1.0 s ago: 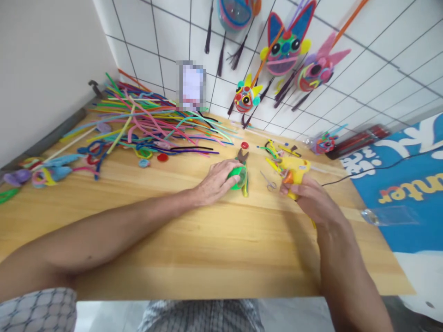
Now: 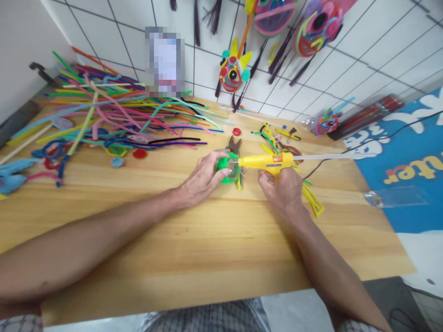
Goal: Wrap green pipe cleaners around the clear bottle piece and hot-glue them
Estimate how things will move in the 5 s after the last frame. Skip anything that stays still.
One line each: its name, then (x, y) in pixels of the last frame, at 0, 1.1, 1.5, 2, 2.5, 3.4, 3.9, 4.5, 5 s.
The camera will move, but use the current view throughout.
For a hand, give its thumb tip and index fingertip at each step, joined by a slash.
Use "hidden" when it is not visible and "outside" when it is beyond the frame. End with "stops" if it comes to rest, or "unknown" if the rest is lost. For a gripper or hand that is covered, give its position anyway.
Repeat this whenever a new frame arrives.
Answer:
yellow hot glue gun: (269, 163) (266, 165) (266, 165) (266, 165) (268, 165) (269, 166) (270, 166) (269, 166) (291, 160)
right hand: (263, 171)/(265, 168) (264, 173)/(265, 173) (264, 173)/(265, 174) (266, 173)/(266, 176) (267, 173)/(267, 176) (268, 175)/(268, 177) (268, 174)/(269, 177) (268, 175)/(269, 177) (273, 168)/(283, 172)

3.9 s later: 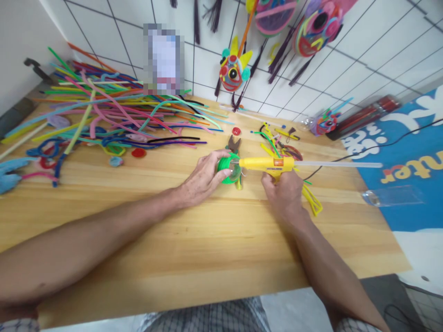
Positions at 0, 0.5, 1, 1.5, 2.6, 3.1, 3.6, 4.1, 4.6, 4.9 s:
yellow hot glue gun: (270, 165) (270, 166) (291, 160) (332, 164) (328, 169) stops
small metal scissors: hidden hidden (263, 170) (263, 170) (263, 170) (261, 167) (257, 171) (247, 174) stops
left hand: (229, 172)/(230, 156) (229, 173)/(229, 157) (230, 172)/(232, 160) (231, 174)/(233, 164) (231, 175)/(235, 165) stops
right hand: (268, 174)/(268, 176) (268, 174)/(269, 177) (273, 167)/(283, 172) (322, 167)/(324, 168) (260, 169)/(257, 161) (264, 169)/(264, 172) (259, 174)/(258, 177) (249, 178)/(242, 174) stops

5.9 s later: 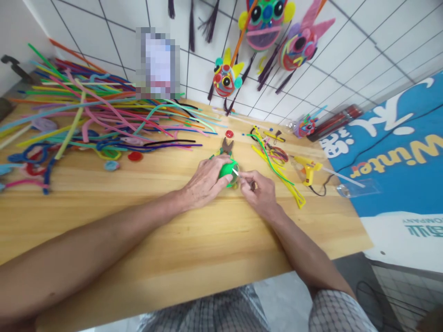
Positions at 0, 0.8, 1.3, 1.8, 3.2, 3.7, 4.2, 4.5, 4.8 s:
yellow hot glue gun: (309, 167) (309, 167) (309, 167) (309, 167) (309, 167) (309, 167) (312, 157) (287, 159) (265, 177)
small metal scissors: (242, 177) (239, 180) (235, 177) (239, 181) (251, 171) (247, 170) stops
left hand: (229, 176)/(232, 164) (230, 178)/(234, 166) (235, 173)/(234, 164) (234, 179)/(230, 163) (232, 190)/(235, 170) (229, 185)/(234, 166) stops
right hand: (243, 180)/(236, 177) (244, 182)/(237, 178) (243, 182)/(236, 178) (244, 185)/(237, 180) (263, 165)/(260, 163) (308, 180)/(318, 177) (304, 162)/(304, 162) (271, 166)/(277, 167) (257, 181)/(259, 177)

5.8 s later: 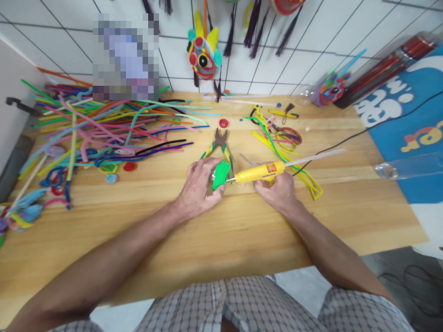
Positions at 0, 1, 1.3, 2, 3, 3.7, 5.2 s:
yellow hot glue gun: (262, 172) (261, 172) (261, 172) (261, 171) (260, 172) (260, 171) (348, 119)
right hand: (257, 178)/(256, 168) (259, 180)/(255, 170) (259, 180)/(256, 170) (260, 180)/(256, 174) (262, 180)/(260, 180) (262, 180)/(261, 181) (327, 136)/(328, 136)

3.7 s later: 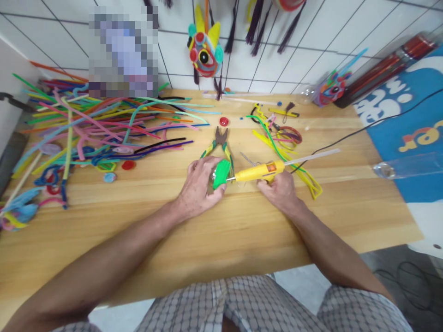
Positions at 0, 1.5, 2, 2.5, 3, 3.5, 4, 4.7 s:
yellow hot glue gun: (262, 171) (348, 119) (336, 140) stops
small metal scissors: (248, 158) (248, 158) (248, 158) (243, 162) (252, 166) (225, 189) (229, 187) (231, 188)
right hand: (262, 179)/(261, 180) (327, 135)/(329, 135) (316, 153)/(323, 152) (253, 163)/(253, 165) (262, 165)/(256, 167) (236, 187)/(235, 194) stops

